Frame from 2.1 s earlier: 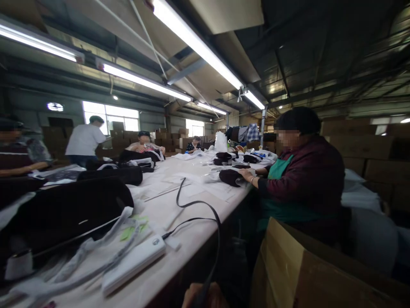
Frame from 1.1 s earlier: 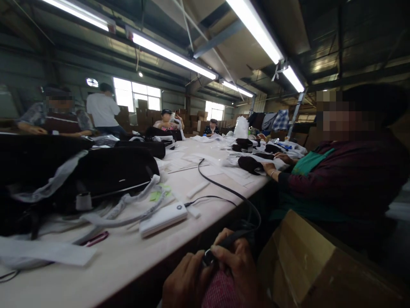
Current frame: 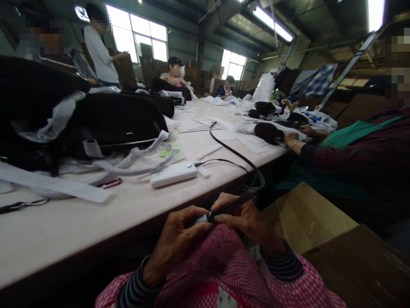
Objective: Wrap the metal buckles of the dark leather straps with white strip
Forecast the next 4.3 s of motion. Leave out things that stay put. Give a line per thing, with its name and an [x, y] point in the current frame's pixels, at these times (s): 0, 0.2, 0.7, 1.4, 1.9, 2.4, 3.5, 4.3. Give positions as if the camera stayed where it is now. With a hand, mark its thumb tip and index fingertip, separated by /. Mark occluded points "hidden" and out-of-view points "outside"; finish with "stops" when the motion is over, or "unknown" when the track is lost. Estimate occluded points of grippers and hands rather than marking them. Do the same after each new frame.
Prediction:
dark leather strap with metal buckle: [258, 188] [256, 188] [259, 198] [257, 193] [255, 194] [257, 196] [251, 192] [248, 185]
white wrapping strip: [202, 220] [199, 220] [198, 226] [203, 223] [203, 228] [202, 230] [192, 228] [189, 224]
left hand: [213, 224]/[212, 218] [210, 224]/[207, 226] [206, 229]/[204, 237] [213, 227]/[212, 231] [209, 230]/[211, 229] [210, 231]/[212, 230] [204, 229]/[205, 229] [206, 227]/[203, 220]
right hand: [217, 218]/[214, 213] [214, 219]/[213, 215] [217, 225]/[217, 223] [214, 224]/[217, 221] [214, 224]/[213, 223] [213, 223]/[214, 225] [206, 216]/[208, 222] [201, 209]/[204, 216]

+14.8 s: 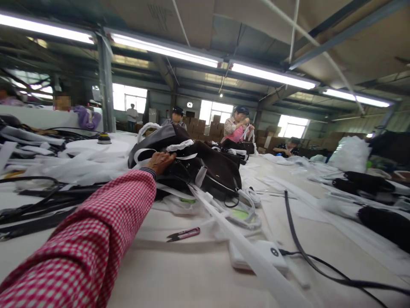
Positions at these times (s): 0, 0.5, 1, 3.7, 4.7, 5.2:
left hand: [175, 163]/[175, 157] [174, 191]/[196, 184] [191, 199]/[194, 201] [189, 171]/[190, 168] unknown

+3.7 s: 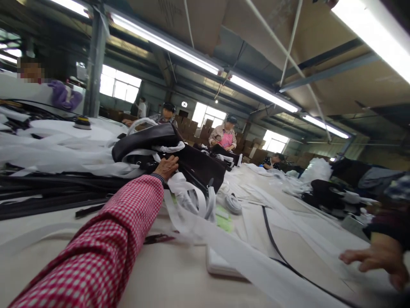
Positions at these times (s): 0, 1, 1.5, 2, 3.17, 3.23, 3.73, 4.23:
dark leather strap with metal buckle: hidden hidden [312, 275] [321, 267] outside outside outside outside

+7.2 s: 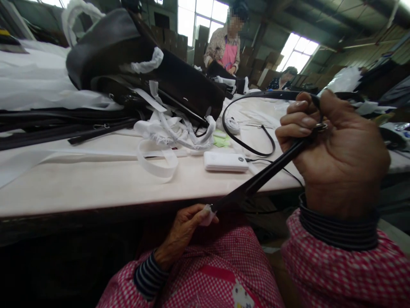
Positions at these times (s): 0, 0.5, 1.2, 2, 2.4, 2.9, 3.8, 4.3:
dark leather strap with metal buckle: [298, 147] [288, 150] [291, 164] [281, 167] [284, 162] [318, 138] [336, 168] [318, 168]
long white wrapping strip: [207, 216] [214, 227] [224, 219] [234, 216] [235, 214] [248, 199] [250, 219] [248, 218]
left hand: [209, 209]/[215, 218] [223, 236]/[222, 226] [233, 225]/[231, 228] [250, 228]/[247, 215] [254, 217]/[254, 194] [289, 195]/[284, 159] [264, 219]/[261, 235] [276, 247]/[269, 234]
right hand: [314, 99]/[309, 98] [303, 102]/[319, 109] [331, 95]/[334, 115] [298, 134]/[297, 142] [304, 133]/[291, 142] [308, 157]/[284, 166] [350, 195]/[341, 192] [322, 193]/[311, 190]

